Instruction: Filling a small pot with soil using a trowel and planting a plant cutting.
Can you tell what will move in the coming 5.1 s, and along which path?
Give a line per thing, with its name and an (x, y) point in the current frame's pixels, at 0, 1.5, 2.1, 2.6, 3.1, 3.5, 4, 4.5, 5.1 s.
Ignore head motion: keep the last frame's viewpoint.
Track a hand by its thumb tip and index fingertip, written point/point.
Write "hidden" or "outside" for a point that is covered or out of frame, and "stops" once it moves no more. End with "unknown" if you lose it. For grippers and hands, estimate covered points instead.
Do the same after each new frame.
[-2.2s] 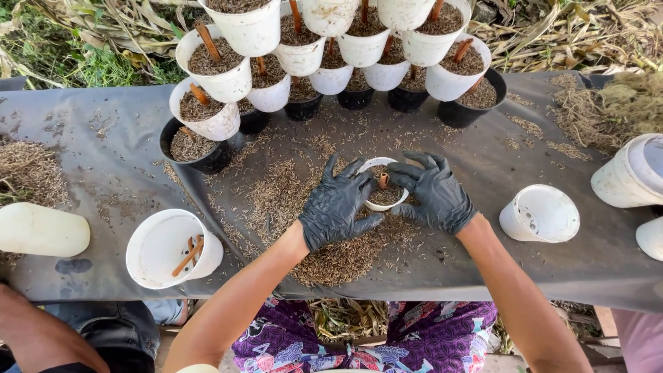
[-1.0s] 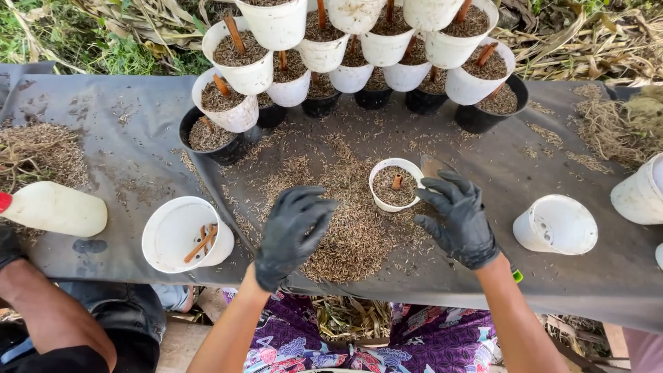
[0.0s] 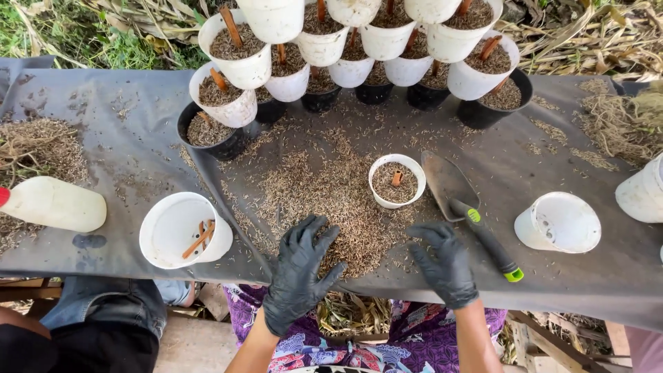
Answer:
left hand: (343, 259)/(335, 221) (355, 265)/(344, 207) (355, 256)/(347, 199) (349, 252)/(337, 199) (344, 237)/(338, 200) (360, 233)/(364, 202) (359, 235)/(366, 211) (384, 196)/(384, 172) (407, 216)/(404, 194)
right hand: (408, 242)/(406, 230) (356, 260)/(352, 223) (365, 247)/(356, 227) (370, 243)/(364, 221) (381, 240)/(374, 224) (403, 214)/(399, 197) (409, 175)/(408, 162) (412, 177)/(408, 157) (409, 211)/(411, 187)

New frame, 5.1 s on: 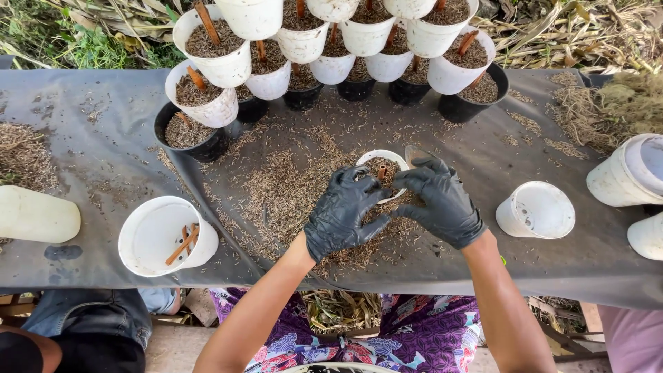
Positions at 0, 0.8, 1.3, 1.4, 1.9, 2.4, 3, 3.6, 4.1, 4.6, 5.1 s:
left hand: (391, 214)/(388, 192) (386, 209)/(380, 163) (379, 204)/(372, 178) (380, 204)/(375, 175) (378, 206)/(378, 170) (375, 202)/(379, 165) (373, 195)/(362, 192) (377, 209)/(377, 193) (382, 208)/(380, 188) (381, 207)/(377, 181) (382, 206)/(379, 172)
right hand: (393, 209)/(394, 184) (385, 212)/(388, 168) (383, 212)/(388, 167) (383, 209)/(387, 165) (389, 208)/(389, 169) (387, 216)/(387, 184) (414, 190)/(399, 187) (384, 216)/(392, 194) (376, 213)/(382, 188) (384, 214)/(389, 183) (380, 212)/(384, 172)

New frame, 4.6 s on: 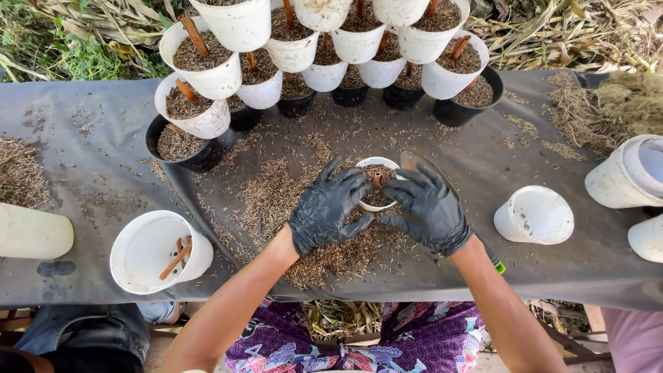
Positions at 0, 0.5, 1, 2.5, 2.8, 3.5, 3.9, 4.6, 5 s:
left hand: (375, 215)/(371, 189) (376, 215)/(373, 179) (376, 210)/(374, 171) (374, 215)/(378, 185) (361, 215)/(376, 185) (333, 180)/(363, 179) (334, 161)/(365, 174) (370, 212)/(363, 200) (354, 184)/(369, 187)
right hand: (379, 221)/(384, 189) (376, 219)/(379, 178) (377, 218)/(380, 174) (376, 219)/(379, 189) (373, 218)/(374, 187) (375, 216)/(376, 194) (373, 216)/(376, 198) (379, 209)/(386, 203) (382, 206)/(389, 204)

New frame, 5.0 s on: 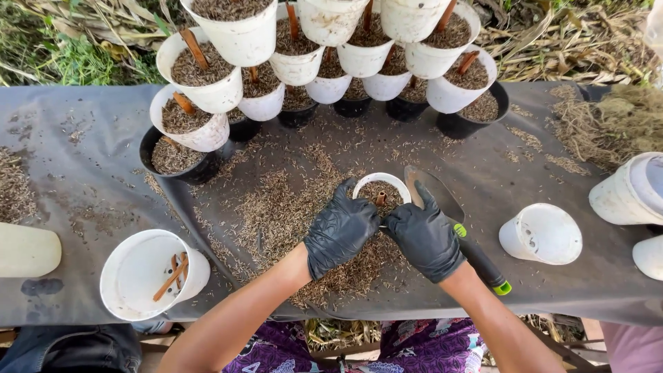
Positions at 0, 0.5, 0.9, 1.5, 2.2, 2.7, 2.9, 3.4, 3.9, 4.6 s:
left hand: (355, 200)/(370, 202) (370, 196)/(382, 196) (377, 231)/(369, 222) (347, 187)/(349, 205) (351, 206)/(348, 210) (380, 240)/(366, 223) (378, 242)/(369, 216) (391, 242)/(378, 218) (381, 232)/(371, 210) (374, 237)/(373, 201)
right hand: (384, 224)/(391, 221) (381, 228)/(393, 225) (392, 232)/(398, 218) (380, 229)/(377, 216) (385, 223)/(394, 227) (387, 231)/(391, 212) (388, 230)/(391, 208) (381, 230)/(385, 209) (384, 237)/(395, 222) (384, 230)/(392, 202)

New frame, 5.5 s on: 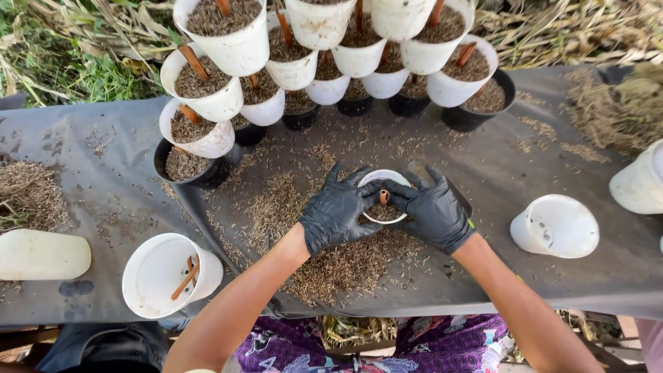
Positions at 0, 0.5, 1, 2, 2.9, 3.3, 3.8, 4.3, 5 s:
left hand: (381, 230)/(381, 196) (384, 228)/(386, 190) (373, 228)/(367, 203) (381, 226)/(368, 215) (369, 221)/(364, 216) (382, 225)/(372, 217) (373, 222)/(382, 205) (395, 222)/(374, 201) (387, 236)/(385, 217)
right hand: (386, 227)/(382, 193) (388, 228)/(387, 199) (398, 227)/(395, 198) (390, 226)/(392, 207) (388, 227)/(390, 217) (391, 228)/(391, 211) (391, 223)/(395, 212) stops

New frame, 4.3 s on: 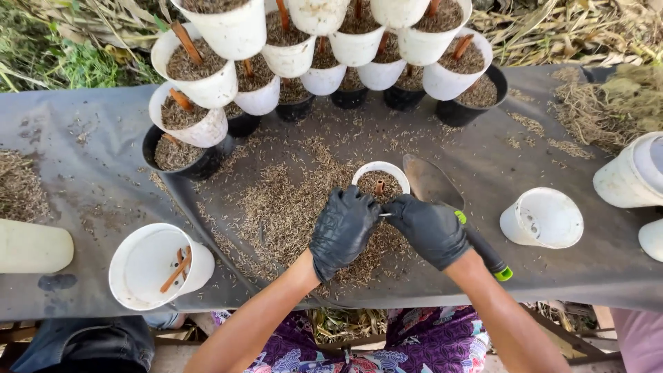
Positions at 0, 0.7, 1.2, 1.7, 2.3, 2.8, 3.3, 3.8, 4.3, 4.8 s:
left hand: (391, 213)/(370, 192) (384, 226)/(381, 208) (383, 229)/(382, 199) (376, 220)/(371, 185) (380, 219)/(371, 181) (371, 209)/(362, 197) (307, 227)/(309, 213) (322, 261)/(309, 234) (308, 255)/(294, 230) (313, 250)/(300, 227)
right hand: (385, 216)/(392, 207) (388, 221)/(393, 205) (387, 218)/(390, 197) (388, 217)/(383, 179) (389, 214)/(384, 182) (392, 219)/(390, 197) (330, 262)/(325, 236) (330, 235)/(319, 216) (332, 231)/(324, 208) (334, 219)/(325, 198)

